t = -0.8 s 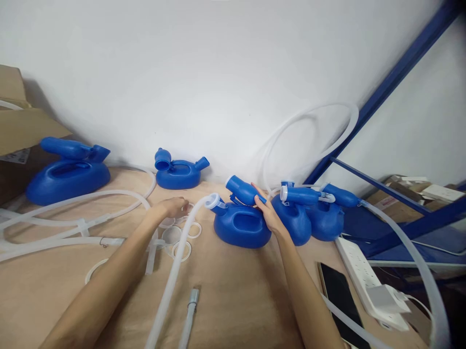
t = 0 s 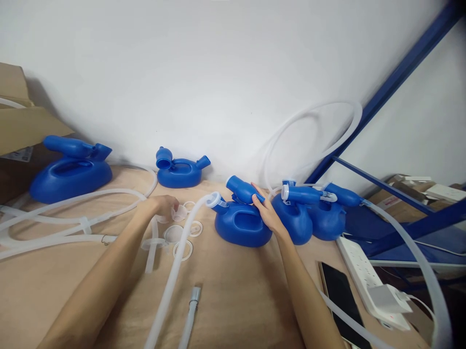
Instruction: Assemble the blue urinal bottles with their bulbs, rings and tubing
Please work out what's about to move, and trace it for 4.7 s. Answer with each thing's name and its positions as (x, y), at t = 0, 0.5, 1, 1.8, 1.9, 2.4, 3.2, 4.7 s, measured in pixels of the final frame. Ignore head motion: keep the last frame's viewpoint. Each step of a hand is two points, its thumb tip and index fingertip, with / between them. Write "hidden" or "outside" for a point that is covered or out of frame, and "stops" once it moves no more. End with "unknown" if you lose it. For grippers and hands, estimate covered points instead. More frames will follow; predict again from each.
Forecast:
blue urinal receiver attachment: (244, 191) (248, 185) (221, 196) (232, 212) (235, 215) (237, 212) (234, 216) (236, 219)
translucent cap with strap: (178, 212) (174, 179) (191, 177) (216, 182) (218, 184) (218, 192) (223, 210) (219, 224)
left hand: (168, 221)/(174, 212) (180, 175)/(178, 177) (204, 175)/(205, 159) (210, 180)/(223, 170) (208, 184)/(226, 174) (216, 195)/(234, 173) (234, 210)/(239, 214) (235, 220)/(241, 225)
right hand: (253, 192)/(251, 181) (260, 190)/(257, 176) (244, 190)/(222, 197) (248, 207)/(230, 192) (251, 200)/(229, 192) (248, 191)/(237, 184) (239, 207)/(229, 195) (244, 220)/(247, 221)

